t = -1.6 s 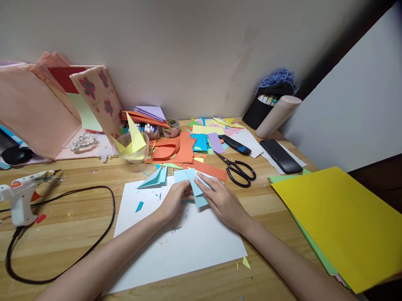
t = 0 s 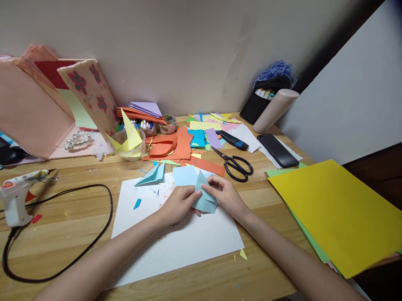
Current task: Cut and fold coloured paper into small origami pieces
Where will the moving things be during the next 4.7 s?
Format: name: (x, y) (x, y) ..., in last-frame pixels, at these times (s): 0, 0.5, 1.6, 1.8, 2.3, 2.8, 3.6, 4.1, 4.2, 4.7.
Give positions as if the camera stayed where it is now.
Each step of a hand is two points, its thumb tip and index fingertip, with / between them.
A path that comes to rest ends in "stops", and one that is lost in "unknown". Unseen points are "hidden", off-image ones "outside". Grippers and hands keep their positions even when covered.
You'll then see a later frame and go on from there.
light blue paper square: (204, 194) (206, 197) (202, 197) (202, 197) (202, 199) (201, 189) (203, 198) (203, 199) (203, 199) (195, 196)
left hand: (203, 190)/(205, 204) (205, 192)/(203, 209) (189, 175)/(196, 184) (189, 175)/(187, 191) (193, 179)/(184, 192) (200, 187)/(193, 197) (203, 193)/(192, 205) (202, 192)/(189, 204) (203, 192)/(189, 204) (196, 182)/(188, 194)
right hand: (204, 185)/(204, 189) (206, 178)/(209, 189) (202, 187)/(205, 198) (203, 187)/(208, 197) (202, 188)/(210, 198) (207, 181)/(216, 194) (208, 178)/(210, 190) (208, 177)/(208, 177) (209, 177)/(208, 178) (208, 182)/(210, 178)

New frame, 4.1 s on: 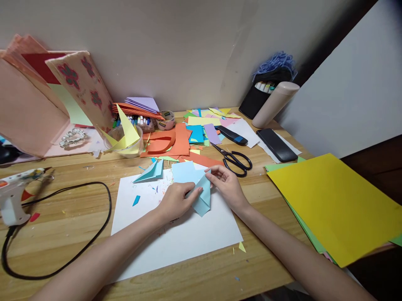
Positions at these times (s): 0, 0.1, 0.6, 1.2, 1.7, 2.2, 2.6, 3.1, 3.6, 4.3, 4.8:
light blue paper square: (202, 195) (202, 195) (194, 192) (194, 188) (191, 192) (193, 190) (193, 189) (194, 191) (194, 191) (194, 189) (195, 186)
left hand: (201, 188)/(188, 200) (201, 188)/(188, 200) (195, 178)/(187, 190) (186, 171)/(180, 185) (194, 178)/(188, 189) (197, 182)/(192, 189) (197, 182)/(197, 187) (196, 181)/(196, 188) (198, 181)/(196, 188) (195, 180)/(194, 186) (193, 179)/(191, 184)
right hand: (207, 173)/(206, 173) (208, 172)/(207, 174) (207, 178)/(209, 174) (212, 193)/(203, 195) (200, 191)/(202, 192) (201, 186)/(205, 187) (200, 185)/(204, 186) (201, 181)/(204, 184) (202, 180)/(205, 185) (203, 179)/(208, 174) (205, 178)/(206, 172)

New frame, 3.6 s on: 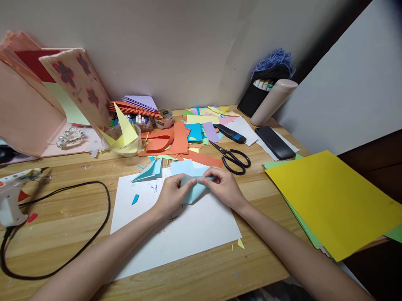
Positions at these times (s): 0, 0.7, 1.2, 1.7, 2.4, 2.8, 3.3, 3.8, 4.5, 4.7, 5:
left hand: (196, 179)/(195, 186) (193, 178)/(193, 184) (192, 177)/(190, 183) (192, 177)/(192, 182) (192, 177)/(189, 185) (191, 176)/(187, 184) (192, 176)/(188, 185) (191, 176)/(187, 188) (191, 176)/(185, 191) stops
right hand: (200, 178)/(204, 183) (202, 177)/(206, 172) (204, 176)/(204, 170) (204, 176)/(205, 173) (205, 172)/(204, 169) (207, 174)/(207, 172) (203, 178)/(208, 179) (203, 176)/(209, 177) (202, 177)/(205, 181) stops

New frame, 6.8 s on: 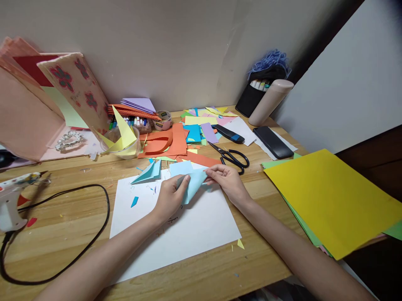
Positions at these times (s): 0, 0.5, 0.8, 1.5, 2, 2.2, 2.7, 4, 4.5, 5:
light blue paper square: (193, 184) (193, 183) (193, 183) (191, 183) (192, 183) (192, 183) (192, 186) (196, 197) (192, 201) (198, 183)
left hand: (189, 178)/(191, 190) (190, 177)/(192, 190) (189, 176)/(194, 187) (193, 178)/(193, 184) (194, 178)/(193, 186) (194, 179)/(192, 187) (195, 180)/(191, 188) (197, 184)/(187, 196) (191, 176)/(187, 182) (190, 177)/(188, 177)
right hand: (206, 171)/(205, 172) (207, 170)/(206, 176) (205, 173)/(205, 170) (205, 177)/(202, 169) (211, 167)/(211, 170) (202, 179)/(201, 175) (201, 177)/(202, 185) (199, 182)/(205, 188) (194, 192)/(198, 198) (207, 175)/(204, 178)

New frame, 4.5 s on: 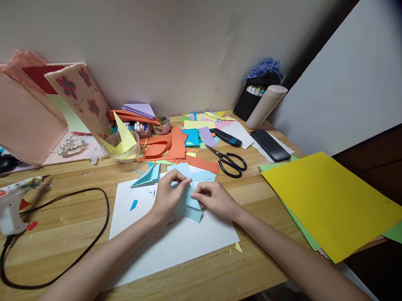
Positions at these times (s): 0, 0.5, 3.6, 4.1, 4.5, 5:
light blue paper square: (190, 204) (196, 186) (196, 197) (196, 196) (194, 187) (192, 194)
left hand: (189, 179)/(185, 185) (188, 180)/(186, 180) (188, 192)/(190, 196) (187, 192)/(191, 194) (186, 188)/(187, 191) (188, 188)/(189, 195)
right hand: (192, 195)/(196, 201) (205, 178)/(202, 181) unknown

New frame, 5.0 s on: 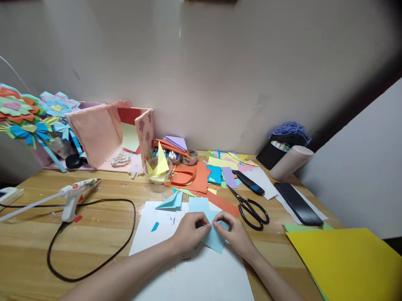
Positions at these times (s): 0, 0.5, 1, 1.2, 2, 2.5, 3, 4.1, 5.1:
light blue paper square: (213, 233) (213, 232) (220, 236) (225, 233) (214, 215) (207, 207) (194, 196) (205, 204) (206, 206)
black scissors: (248, 208) (248, 208) (248, 208) (248, 208) (245, 207) (251, 214) (231, 244) (229, 246) (228, 241)
left hand: (210, 226)/(210, 233) (209, 223)/(210, 230) (210, 231)/(210, 235) (206, 232)/(205, 234) (211, 217)/(209, 223) (203, 207)/(203, 216) (194, 202)/(193, 197) (204, 210)/(202, 200) (206, 211)/(205, 205)
right hand: (215, 224)/(215, 226) (220, 219)/(222, 223) (220, 226)/(221, 229) (227, 220)/(229, 222) (247, 209)/(246, 207) (243, 212)/(243, 219) (239, 229)/(222, 256) (224, 236)/(218, 254) (225, 232)/(220, 249)

